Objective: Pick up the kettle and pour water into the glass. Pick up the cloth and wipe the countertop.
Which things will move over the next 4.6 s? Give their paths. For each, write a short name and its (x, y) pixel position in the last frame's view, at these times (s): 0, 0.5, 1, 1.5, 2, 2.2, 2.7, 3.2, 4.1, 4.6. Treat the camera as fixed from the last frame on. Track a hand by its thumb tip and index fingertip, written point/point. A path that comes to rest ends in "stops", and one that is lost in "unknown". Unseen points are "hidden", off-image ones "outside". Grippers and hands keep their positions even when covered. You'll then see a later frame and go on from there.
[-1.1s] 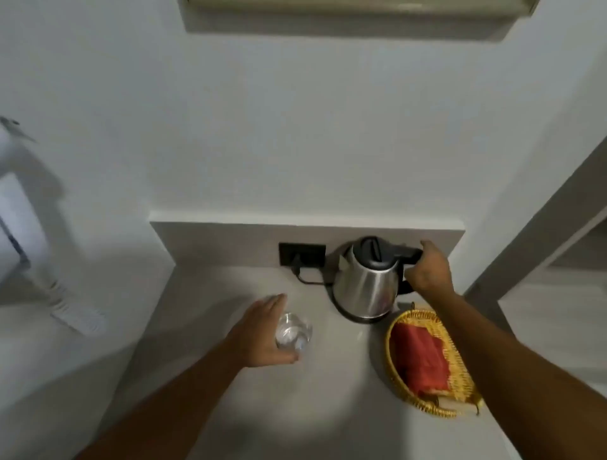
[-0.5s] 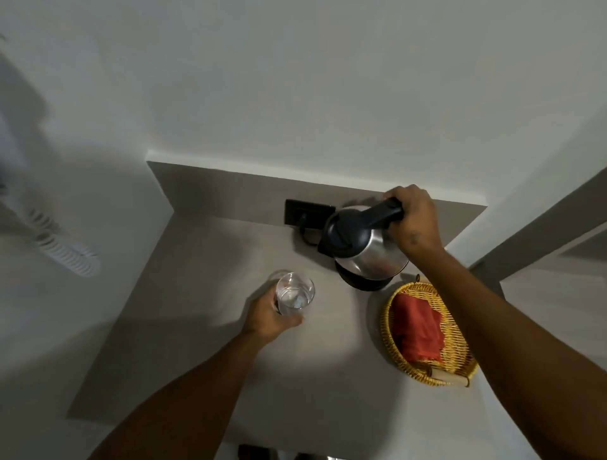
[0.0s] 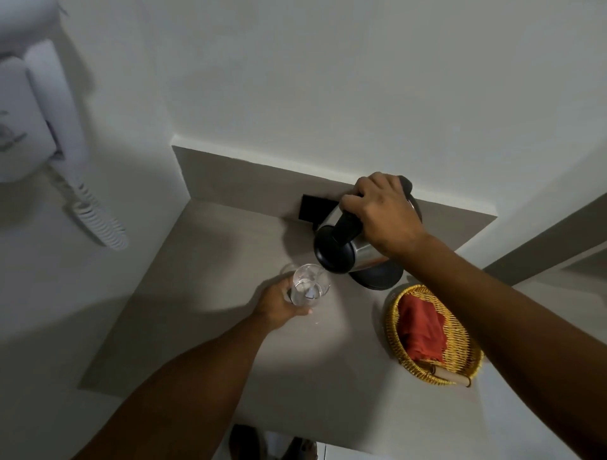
stainless steel electric kettle: (362, 235) (365, 232) (360, 233) (383, 242) (389, 245) stops
clear drinking glass: (308, 285) (311, 285) (305, 285) (308, 285) (306, 286) (307, 285) (306, 286) (306, 286) (268, 253) (259, 268)
red cloth: (421, 328) (421, 328) (421, 328) (421, 328) (421, 328) (421, 328) (416, 310) (405, 296) (322, 273) (300, 280)
left hand: (310, 316)/(303, 283) (313, 314)/(306, 282) (306, 313)/(298, 281) (311, 314)/(302, 281) (315, 315)/(306, 285) (315, 315)/(310, 285) (312, 313)/(302, 271) (309, 311)/(286, 270) (281, 277)/(261, 230) (273, 294)/(254, 244)
right hand: (352, 217)/(347, 206) (355, 211)/(349, 201) (350, 213)/(344, 202) (405, 223)/(405, 208) (432, 228)/(432, 218) (433, 231)/(433, 221) (396, 311)/(418, 302) (395, 298)/(415, 284) (305, 277)/(312, 259) (278, 286)/(285, 268)

